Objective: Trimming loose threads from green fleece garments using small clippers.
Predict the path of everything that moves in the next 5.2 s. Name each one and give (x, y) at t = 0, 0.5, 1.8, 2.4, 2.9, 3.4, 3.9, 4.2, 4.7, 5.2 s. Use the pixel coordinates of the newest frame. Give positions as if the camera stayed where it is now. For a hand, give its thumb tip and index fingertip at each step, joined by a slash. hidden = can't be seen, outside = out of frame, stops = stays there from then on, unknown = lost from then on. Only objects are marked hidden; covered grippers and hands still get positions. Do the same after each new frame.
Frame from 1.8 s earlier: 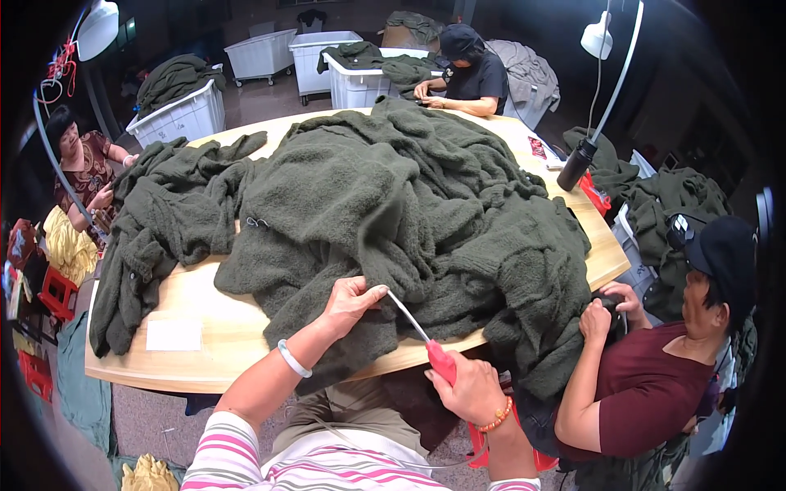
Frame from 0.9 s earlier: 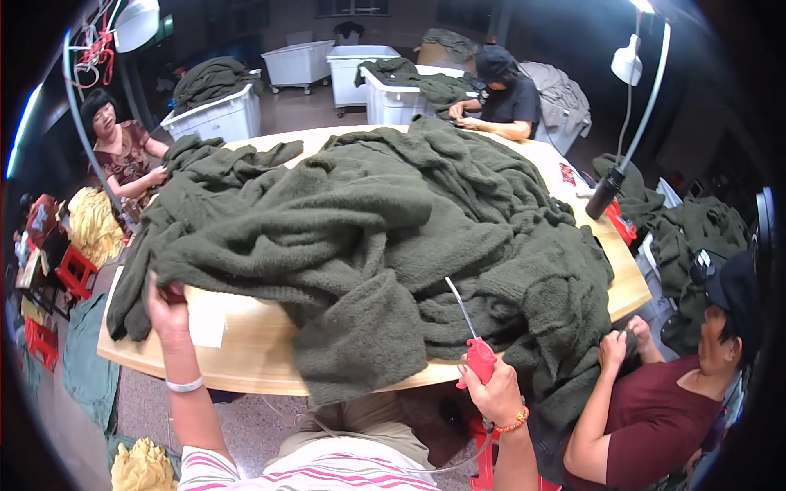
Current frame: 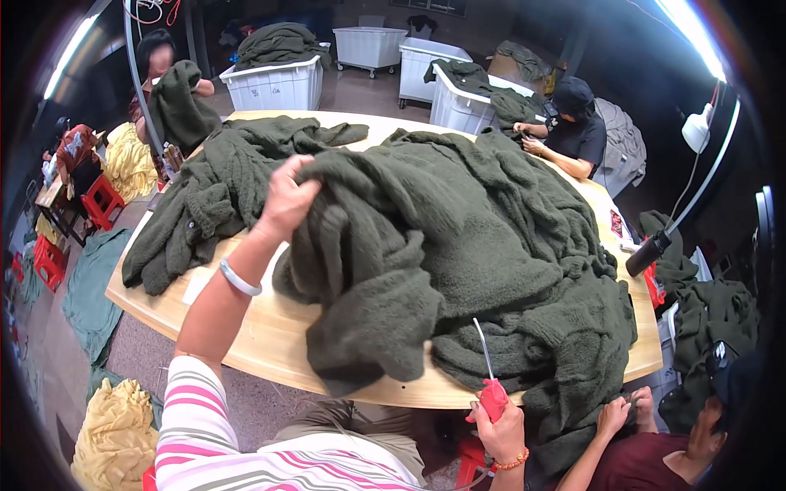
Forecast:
red air blow gun with metal nozzle: (494, 398) (409, 401) (415, 349) (472, 350) (500, 333) (491, 355) (488, 333) (474, 348) (431, 339) (436, 348)
green fleece buttoned cardigan: (366, 252) (341, 200) (329, 180) (328, 110) (404, 245) (423, 242) (420, 244) (423, 244) (419, 249) (416, 248)
left hand: (317, 180)/(321, 167) (330, 99)/(334, 88) (299, 73)/(306, 70) unknown
right hand: (475, 404)/(483, 394) (403, 410)/(416, 401) (410, 369)/(416, 352) (450, 359)/(456, 339) (482, 340)/(486, 331) (474, 363)/(480, 349) (467, 341)/(470, 337) (456, 355)/(462, 340) (417, 353)/(432, 342) (424, 361)/(435, 351)

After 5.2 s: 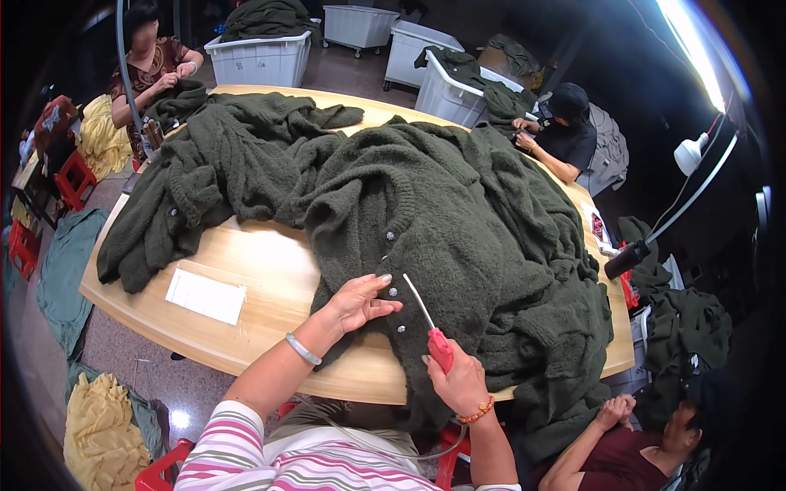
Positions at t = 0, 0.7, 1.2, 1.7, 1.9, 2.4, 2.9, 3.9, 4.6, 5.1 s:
red air blow gun with metal nozzle: (440, 347) (436, 363) (447, 392) (445, 400) (445, 403) (446, 396) (429, 390) (454, 365) (500, 366) (496, 370)
green fleece buttoned cardigan: (418, 245) (418, 259) (414, 271) (416, 275) (417, 275) (422, 272) (414, 265) (429, 249) (279, 178) (282, 172)
left hand: (383, 277)/(389, 280) (378, 280)/(384, 286) (393, 310)/(394, 318) (389, 311)/(391, 317) (390, 310)/(391, 317) (384, 286)/(383, 290) (378, 289)/(382, 294) (383, 255)/(361, 239) (161, 67)/(159, 62) (245, 195)/(246, 183)
right hand: (428, 360)/(438, 350) (425, 377)/(437, 367) (436, 405)/(447, 394) (433, 413)/(448, 402) (436, 416)/(450, 407) (435, 408)/(445, 396) (424, 402)/(436, 392) (442, 377)/(452, 364) (486, 373)/(492, 361) (480, 376)/(486, 370)

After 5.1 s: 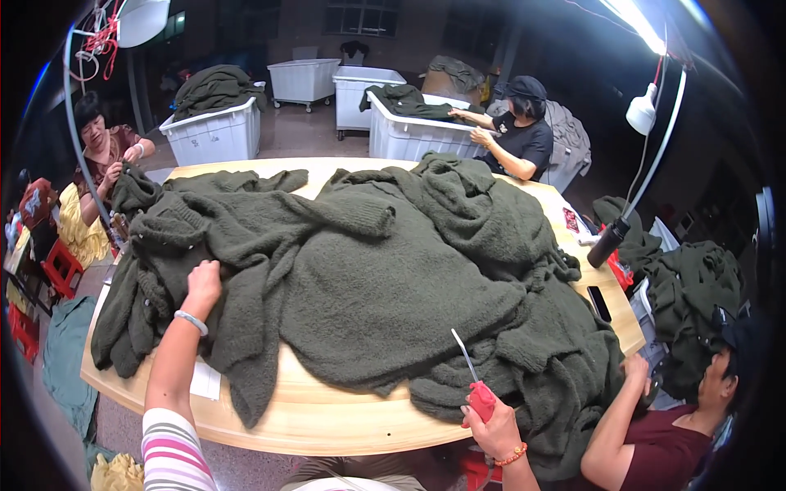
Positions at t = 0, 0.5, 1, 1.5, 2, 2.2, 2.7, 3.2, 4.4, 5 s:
red air blow gun with metal nozzle: (481, 400) (499, 392) (507, 411) (492, 401) (500, 410) (496, 410) (481, 414) (480, 414) (452, 372) (552, 297)
green fleece buttoned cardigan: (387, 282) (387, 282) (412, 286) (403, 326) (397, 307) (400, 308) (418, 310) (390, 332) (399, 293) (395, 339)
left hand: (213, 274)/(212, 263) (294, 282)/(284, 244) (386, 345)/(392, 341) (351, 395)/(359, 391) (301, 319)/(296, 297) (356, 392)/(371, 365) (323, 278)/(337, 253) (324, 368)/(311, 338) (392, 334)/(358, 308) (254, 387)/(274, 376)
right hand: (465, 409)/(472, 401) (485, 401)/(488, 394) (494, 418)/(496, 415) (479, 411)/(481, 411) (485, 418)/(488, 417) (483, 418)/(485, 417) (469, 424)/(472, 420) (468, 423)/(470, 421) (435, 378)/(432, 362) (528, 308)/(517, 293)

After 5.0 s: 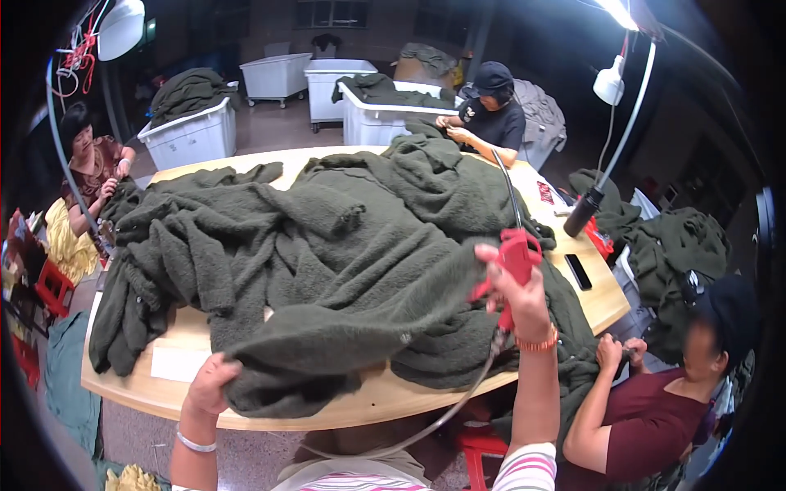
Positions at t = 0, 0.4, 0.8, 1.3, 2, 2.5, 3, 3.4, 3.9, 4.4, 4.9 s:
red air blow gun with metal nozzle: (516, 255) (405, 255) (428, 337) (399, 355) (412, 345) (399, 335) (418, 322) (417, 327) (420, 329) (430, 336) (441, 342)
green fleece buttoned cardigan: (362, 301) (326, 303) (343, 292) (346, 294) (356, 282) (350, 285) (351, 273) (349, 278) stops
left hand: (239, 364)/(258, 353) (253, 387)/(244, 382) (370, 313)/(363, 287) (378, 333)/(374, 307) (352, 296)/(350, 290) (360, 316)/(361, 307) (371, 289)/(371, 267) (371, 305)/(375, 290) (361, 276)/(347, 263) (355, 276)/(351, 274) (375, 285)/(369, 285)
right hand: (492, 266)/(482, 254) (390, 269)/(389, 257) (418, 351)/(420, 337) (394, 369)/(403, 357) (405, 359)/(416, 349) (396, 350)/(407, 339) (411, 338)/(422, 331) (412, 341)/(424, 333) (413, 343)/(424, 337) (423, 350)/(429, 336) (434, 357)/(438, 345)

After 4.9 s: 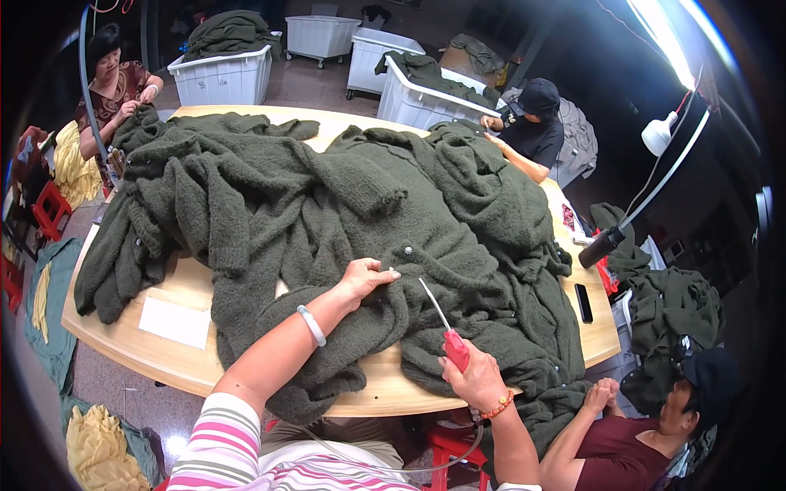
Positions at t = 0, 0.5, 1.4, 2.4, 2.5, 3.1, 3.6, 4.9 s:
red air blow gun with metal nozzle: (456, 347) (444, 359) (443, 371) (419, 385) (420, 384) (433, 381) (442, 389) (484, 345)
green fleece buttoned cardigan: (375, 268) (380, 264) (372, 269) (368, 269) (367, 270) (372, 272) (372, 274) (387, 289)
left hand: (398, 275)/(391, 274) (394, 283)/(394, 282) (371, 298)/(365, 286) (357, 261)/(364, 267) (358, 263)/(365, 268) (380, 301)/(385, 301) (390, 319)/(395, 310) (440, 388)/(432, 385)
right hand: (446, 361)/(452, 350) (435, 372)/(445, 358) (431, 383)/(439, 368) (414, 399)/(423, 386) (414, 399)/(424, 385) (426, 395)/(436, 381) (432, 404)/(441, 391) (472, 355)/(476, 353)

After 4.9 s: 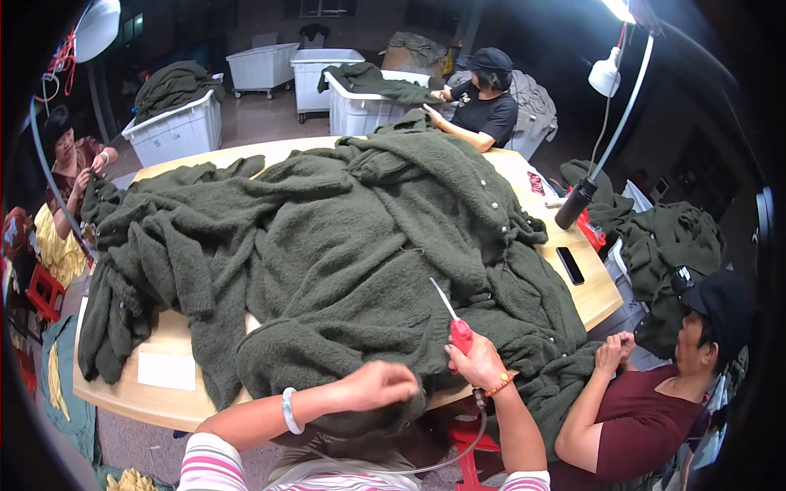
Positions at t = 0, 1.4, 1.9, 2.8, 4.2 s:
red air blow gun with metal nozzle: (461, 335) (470, 279) (470, 313) (378, 409) (342, 391)
green fleece buttoned cardigan: (344, 301) (206, 326) (250, 305) (255, 314) (258, 309)
left hand: (418, 389)/(413, 386) (73, 337)/(81, 321) (269, 275)/(256, 254) (279, 329)/(289, 318) (274, 328)/(284, 321)
right hand: (449, 348)/(455, 345) (458, 287)/(461, 295) (456, 321)/(458, 319) (376, 424)/(381, 406) (346, 402)/(354, 391)

